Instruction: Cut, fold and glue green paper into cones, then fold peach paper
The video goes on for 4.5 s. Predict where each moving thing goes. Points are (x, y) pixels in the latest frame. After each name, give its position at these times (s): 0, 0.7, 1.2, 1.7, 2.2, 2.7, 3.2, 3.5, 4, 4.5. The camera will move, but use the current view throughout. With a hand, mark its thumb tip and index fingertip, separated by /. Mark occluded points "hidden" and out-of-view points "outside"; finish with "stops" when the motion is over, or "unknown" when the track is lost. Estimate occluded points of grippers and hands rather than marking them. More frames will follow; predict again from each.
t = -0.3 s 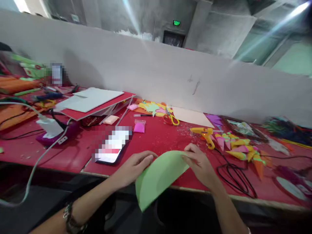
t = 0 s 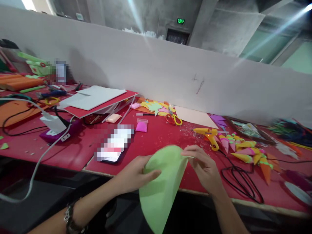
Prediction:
green paper sheet: (162, 184) (173, 182) (158, 195) (156, 199) (155, 200) (155, 190) (158, 193) (159, 182) (165, 164) (165, 161)
left hand: (161, 169)/(163, 168) (155, 157)/(157, 151) (152, 155)/(144, 165) (153, 152)/(140, 161) (151, 149)/(141, 159) (152, 149)/(147, 159) (149, 148)/(143, 158) (141, 140)/(135, 151) (142, 140)/(144, 138) (139, 138)/(138, 147)
right hand: (189, 158)/(181, 155) (191, 176)/(191, 179) (185, 159)/(177, 170) (172, 162)/(172, 174) (170, 162)/(173, 174) (175, 160)/(178, 171) (179, 158)/(184, 169) (184, 155)/(181, 162) (191, 151)/(186, 147) (197, 148)/(192, 147)

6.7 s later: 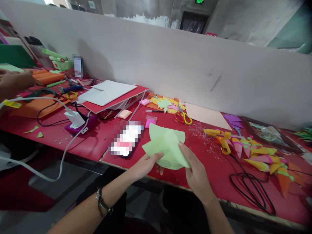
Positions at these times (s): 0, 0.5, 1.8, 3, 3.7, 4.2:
green paper sheet: (168, 151) (174, 157) (172, 165) (169, 183) (168, 168) (170, 174)
left hand: (163, 153)/(164, 166) (172, 150)/(173, 158) (171, 155)/(168, 166) (168, 159)/(165, 162) (164, 150)/(154, 159) (157, 143)/(155, 133)
right hand: (187, 163)/(179, 145) (178, 164)/(186, 141) (175, 157)/(172, 155) (172, 162)/(174, 173) (188, 158)/(185, 164) (179, 162)/(178, 168)

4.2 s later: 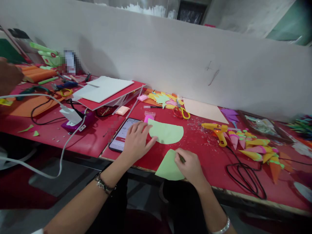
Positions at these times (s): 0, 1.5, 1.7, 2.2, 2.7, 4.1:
green paper sheet: (170, 167) (167, 158) (161, 164) (162, 165) (163, 164) (177, 150)
left hand: (156, 138)/(154, 128) (162, 144)/(160, 148) (164, 149)/(166, 147) (158, 144)/(158, 147) (166, 151)/(160, 157) (164, 145)/(165, 148)
right hand: (178, 155)/(177, 161) (185, 148)/(180, 144) (170, 154)/(168, 159) (174, 154)/(175, 164) (175, 155)/(170, 159) (190, 146)/(186, 152)

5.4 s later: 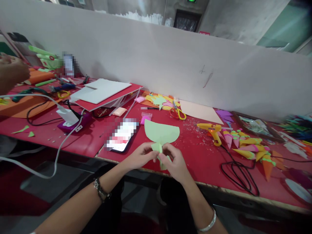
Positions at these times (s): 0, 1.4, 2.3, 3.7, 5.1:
green paper sheet: (159, 153) (160, 158) (164, 153) (170, 148) (164, 146)
left hand: (160, 152)/(160, 156) (155, 138)/(147, 146) (152, 135)/(150, 142) (151, 137)/(148, 149) (167, 161)/(171, 151)
right hand: (161, 154)/(161, 157) (180, 144)/(177, 150) (184, 143)/(184, 153) (190, 142)/(186, 149) (176, 140)/(179, 134)

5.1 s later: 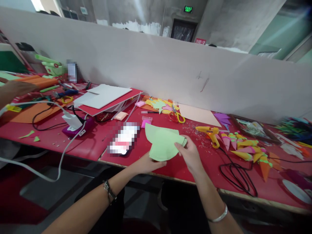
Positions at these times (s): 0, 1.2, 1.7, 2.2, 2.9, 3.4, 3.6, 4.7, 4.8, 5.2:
green paper sheet: (165, 148) (161, 118) stops
green paper semicircle: (158, 132) (161, 138) (170, 122) (167, 125) (165, 131) (166, 129) (166, 129) (165, 133) (164, 132) (167, 133)
left hand: (168, 163)/(171, 153) (163, 159)/(168, 161) (162, 129)/(153, 123) (166, 132)/(168, 133) (162, 133)/(167, 136) (144, 134)/(137, 121) (135, 139)/(128, 121) (166, 134)/(165, 139) (165, 134)/(163, 140) (164, 139)/(158, 145)
right hand: (176, 142)/(179, 137) (160, 134)/(158, 126) (179, 123)/(179, 119) (171, 132)/(169, 121) (169, 133)/(172, 121) (173, 130)/(174, 121) (173, 130)/(173, 121) (170, 134)/(169, 123) (171, 133)/(170, 122) (171, 131)/(168, 127)

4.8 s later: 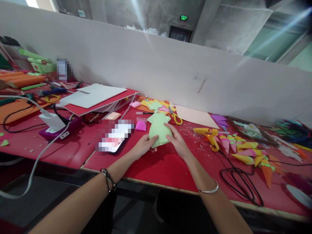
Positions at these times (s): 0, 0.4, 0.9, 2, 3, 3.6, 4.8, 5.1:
green paper semicircle: (160, 133) (162, 135) (162, 136) (162, 136) (163, 143) (161, 162) (160, 154) (160, 152)
left hand: (161, 136)/(159, 143) (160, 142)/(153, 149) (161, 142)/(155, 148) (160, 142)/(153, 150) (160, 148)/(152, 159) (158, 143)/(160, 144) unknown
right hand: (167, 135)/(167, 123) (167, 133)/(164, 129) (163, 138)/(162, 132) (163, 137)/(161, 134) (176, 128)/(170, 131) (161, 142)/(160, 149) (179, 140)/(179, 142) (170, 141)/(167, 144)

